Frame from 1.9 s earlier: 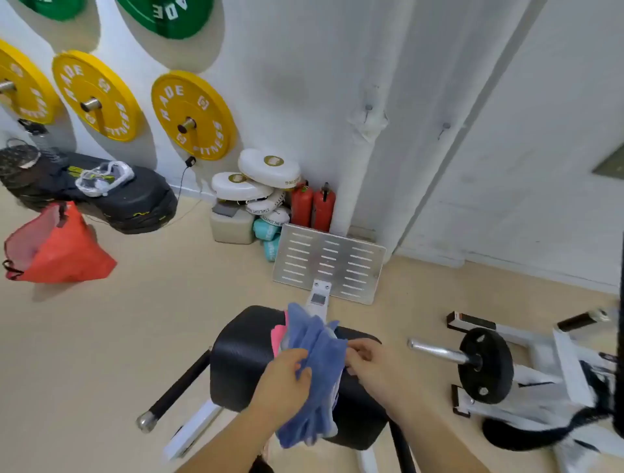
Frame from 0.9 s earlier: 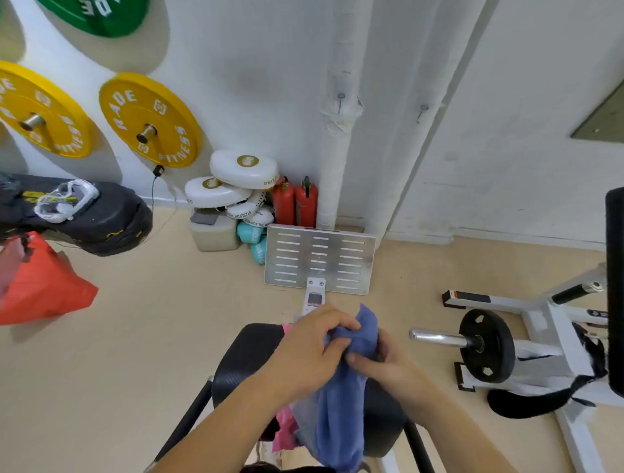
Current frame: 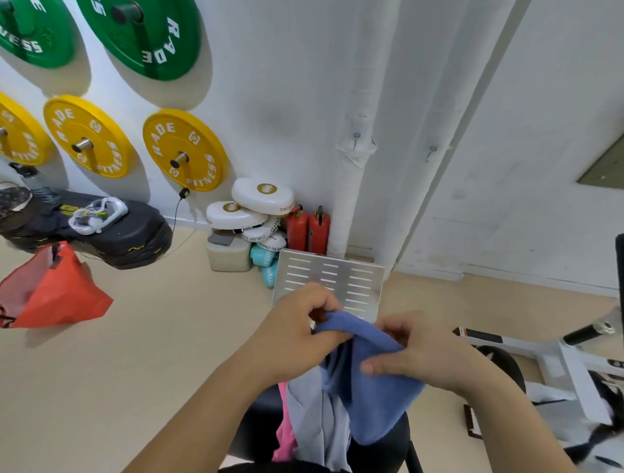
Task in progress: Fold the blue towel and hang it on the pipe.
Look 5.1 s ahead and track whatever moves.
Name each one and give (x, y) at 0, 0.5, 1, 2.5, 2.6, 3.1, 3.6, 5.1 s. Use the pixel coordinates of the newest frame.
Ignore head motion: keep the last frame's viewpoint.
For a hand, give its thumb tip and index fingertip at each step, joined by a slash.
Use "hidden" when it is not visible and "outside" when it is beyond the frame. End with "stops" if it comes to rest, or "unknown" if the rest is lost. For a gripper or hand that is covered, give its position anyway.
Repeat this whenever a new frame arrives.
blue towel: (371, 378) (333, 327) (344, 260) outside (304, 452) (304, 394) (309, 405) (332, 339)
left hand: (340, 327)/(338, 322) (291, 301)/(277, 301) (280, 239)/(278, 230) (219, 443)/(217, 466) (231, 407)/(228, 426) (257, 340)/(254, 348) (265, 361)/(273, 339) (267, 288)/(265, 290)
right hand: (362, 366)/(372, 353) (392, 292)/(387, 300) (411, 254)/(405, 261) outside (379, 444)/(367, 445) (368, 358)/(362, 360) (356, 374)/(358, 376) (436, 318)/(426, 322)

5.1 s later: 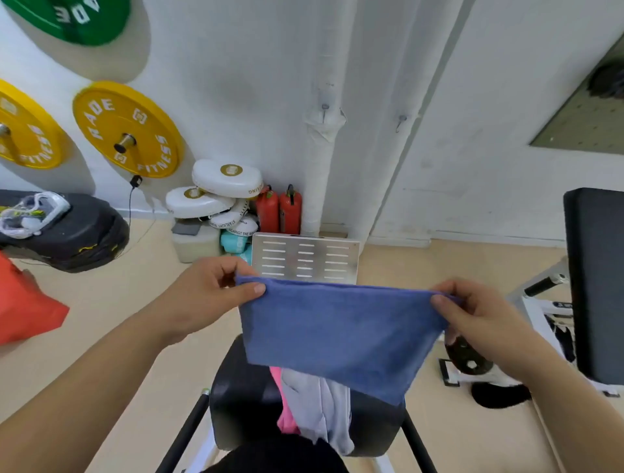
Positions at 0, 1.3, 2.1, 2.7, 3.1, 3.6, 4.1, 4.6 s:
blue towel: (336, 334) (304, 404) (309, 383) (307, 380) (260, 385) (238, 389) (233, 382) (237, 391)
left hand: (260, 287)/(258, 290) (232, 408)/(231, 419) (248, 353)/(253, 356) (246, 361)/(241, 364) (198, 351)/(195, 356) (221, 359)/(216, 360) (262, 377)/(266, 367) (223, 391)/(216, 388)
right hand: (437, 298)/(428, 304) (376, 407)/(373, 411) (361, 355)/(359, 359) (363, 362)/(365, 362) (315, 357)/(318, 350) (277, 381)/(273, 370) (286, 388)/(278, 375) (244, 426)/(249, 374)

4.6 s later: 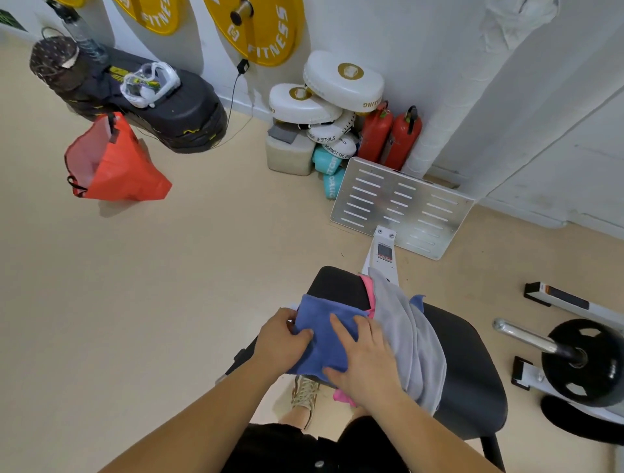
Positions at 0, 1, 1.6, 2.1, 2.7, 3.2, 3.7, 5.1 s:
blue towel: (322, 335) (354, 341) (354, 339) (387, 382) (314, 403) (38, 242) (57, 23) hidden
left hand: (307, 329)/(301, 322) (351, 335)/(355, 308) (352, 347)/(341, 305) (364, 395)/(390, 340) (266, 431)/(269, 373) outside (5, 28)/outside unknown
right hand: (324, 374)/(337, 321) (375, 347)/(364, 313) (369, 346)/(365, 326) (387, 399)/(395, 312) (357, 406)/(370, 352) (97, 237)/(71, 208) (103, 33)/outside unknown

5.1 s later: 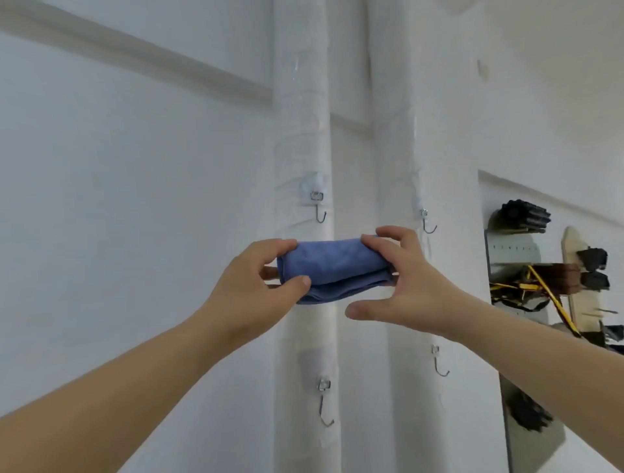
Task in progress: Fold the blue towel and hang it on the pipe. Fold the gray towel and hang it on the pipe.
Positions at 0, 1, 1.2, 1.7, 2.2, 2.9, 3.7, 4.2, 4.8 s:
blue towel: (335, 269) (331, 216) (336, 221) (336, 226) (332, 218) hidden hidden hidden hidden
left hand: (307, 280)/(299, 239) (331, 222)/(326, 195) (316, 198)/(325, 193) (315, 226)/(317, 198) (290, 231)/(281, 202) outside unknown
right hand: (347, 310)/(358, 241) (353, 235)/(330, 207) (332, 228)/(325, 230) (350, 216)/(343, 213) (372, 211)/(366, 190) outside unknown

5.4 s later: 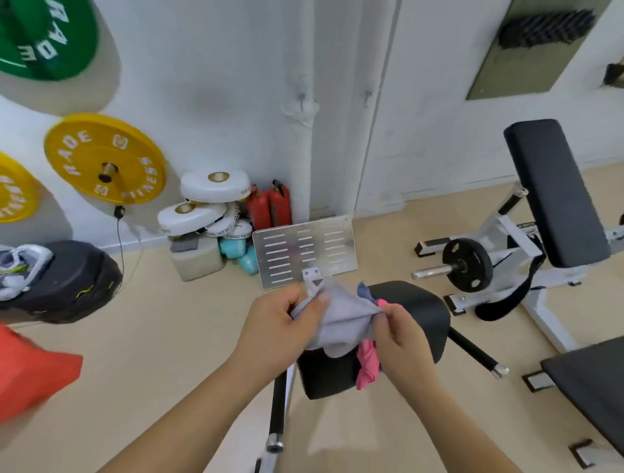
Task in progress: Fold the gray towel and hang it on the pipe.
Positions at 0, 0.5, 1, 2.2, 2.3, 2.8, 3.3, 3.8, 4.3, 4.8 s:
gray towel: (339, 318) (336, 344) (328, 211) (382, 367) (377, 359) (356, 326) (354, 340) (353, 340) (347, 330) (350, 311)
left hand: (325, 295)/(297, 322) (278, 303)/(286, 318) (255, 140)/(271, 128) (335, 394)/(351, 398) (325, 371)/(340, 376) (289, 287)/(297, 292) (284, 306)/(288, 310) (289, 300)/(291, 292) (288, 281)/(293, 278) (288, 271)/(292, 267)
right hand: (379, 312)/(371, 321) (408, 355)/(424, 360) (484, 134)/(468, 133) (480, 365)/(476, 375) (464, 342)/(460, 350) (385, 264)/(385, 271) (363, 281)/(366, 283) (366, 288)/(363, 291) (351, 285)/(354, 281) (389, 254)/(390, 247)

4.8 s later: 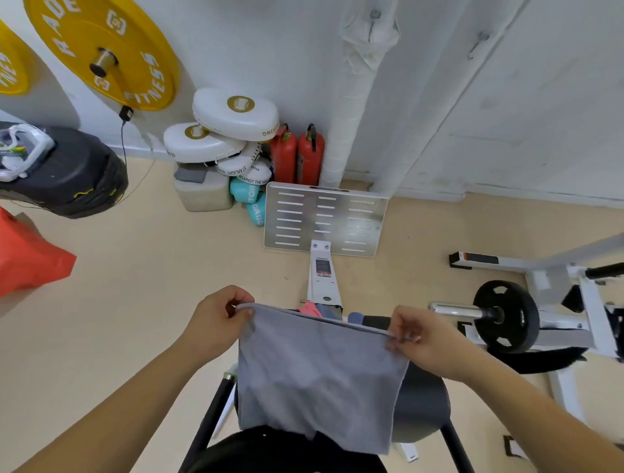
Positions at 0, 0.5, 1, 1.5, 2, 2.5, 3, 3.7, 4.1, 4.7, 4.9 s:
gray towel: (318, 375) (350, 417) (394, 424) (385, 332) (356, 461) (360, 451) (347, 397) (350, 406) (339, 425) (291, 400) (306, 396)
left hand: (245, 311)/(252, 311) (253, 350)/(249, 346) (255, 384)/(252, 391) (260, 338)/(269, 329) outside (260, 453)/(270, 460) (275, 356)/(283, 359) (280, 379)/(280, 375) (253, 386)/(254, 405) (259, 366)/(256, 373) (296, 365)/(295, 364)
right hand: (393, 346)/(399, 341) (443, 405)/(445, 403) (506, 382)/(511, 396) (507, 342)/(500, 342) outside (436, 450)/(438, 456) (408, 371)/(407, 374) (413, 389)/(421, 391) (407, 394)/(414, 395) (330, 382)/(323, 364) (337, 387)/(324, 369)

